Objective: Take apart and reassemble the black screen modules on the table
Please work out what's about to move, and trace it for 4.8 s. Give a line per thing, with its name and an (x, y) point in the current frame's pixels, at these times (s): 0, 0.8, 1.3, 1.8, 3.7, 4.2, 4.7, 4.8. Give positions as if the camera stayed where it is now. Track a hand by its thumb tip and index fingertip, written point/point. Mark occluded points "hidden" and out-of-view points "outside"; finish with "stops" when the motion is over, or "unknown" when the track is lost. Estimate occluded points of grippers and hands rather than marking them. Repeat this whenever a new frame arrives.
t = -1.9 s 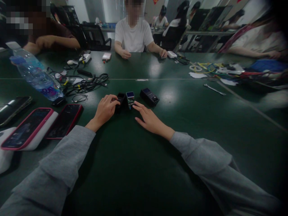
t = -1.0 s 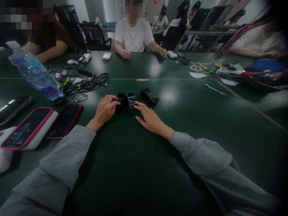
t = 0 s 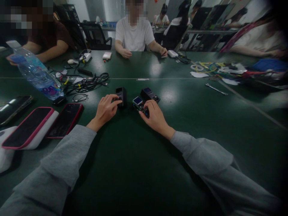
circuit board with small screen: (140, 106) (180, 145) hidden hidden hidden hidden hidden hidden
black module casing: hidden hidden hidden hidden hidden hidden (243, 135) (204, 128)
right hand: (141, 112)/(143, 108) (183, 153)/(183, 137) unknown

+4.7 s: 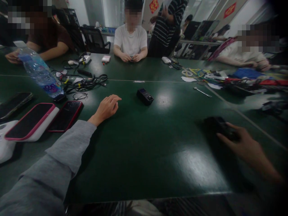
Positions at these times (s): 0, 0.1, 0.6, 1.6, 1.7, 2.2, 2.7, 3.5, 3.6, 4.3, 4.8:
black screen module: (145, 97) (145, 97) (145, 97) (144, 98) (144, 99) (137, 100) (135, 99) stops
black module casing: (220, 128) (190, 123) (125, 103) (125, 100) (124, 101) (125, 100) (126, 99) stops
left hand: (117, 103)/(121, 99) (117, 104)/(121, 100) (118, 104)/(122, 101) (117, 103)/(122, 98) (117, 103)/(122, 98) (127, 110)/(124, 97) (126, 108)/(124, 97) stops
right hand: (208, 132)/(215, 120) (190, 132)/(195, 117) (129, 115)/(134, 99) (146, 105)/(148, 96) (145, 106)/(146, 96) (140, 110)/(139, 98) (137, 111)/(136, 98) stops

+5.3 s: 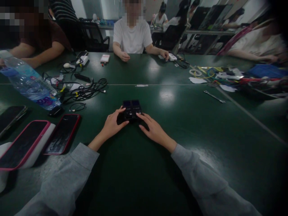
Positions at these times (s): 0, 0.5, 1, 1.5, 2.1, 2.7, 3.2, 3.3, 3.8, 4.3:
black screen module: (136, 110) (138, 111) (141, 114) (142, 114) (146, 111) (151, 109) stops
black module casing: (128, 110) (129, 111) (128, 112) (128, 111) (127, 110) (115, 104) (116, 111) (116, 111) stops
left hand: (129, 122)/(125, 109) (126, 122)/(127, 113) (128, 122)/(127, 118) (128, 122)/(126, 118) (127, 121)/(126, 118) (120, 118)/(118, 115) (116, 122)/(115, 117) (116, 121)/(116, 117) (115, 119)/(117, 114) (130, 122)/(131, 113)
right hand: (141, 127)/(138, 114) (142, 125)/(141, 117) (142, 124)/(145, 119) (143, 124)/(147, 119) (147, 120)/(150, 116) (150, 118)/(154, 113) (151, 118)/(155, 110) (151, 118)/(155, 107) (149, 120)/(150, 107) (149, 120)/(150, 107)

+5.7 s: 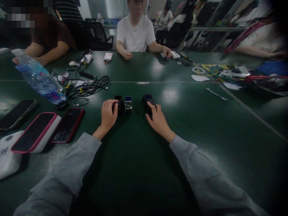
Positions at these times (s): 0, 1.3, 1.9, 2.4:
right hand: (148, 115)/(149, 103) (146, 108)/(149, 98) (149, 109)/(150, 99) (149, 108)/(151, 99)

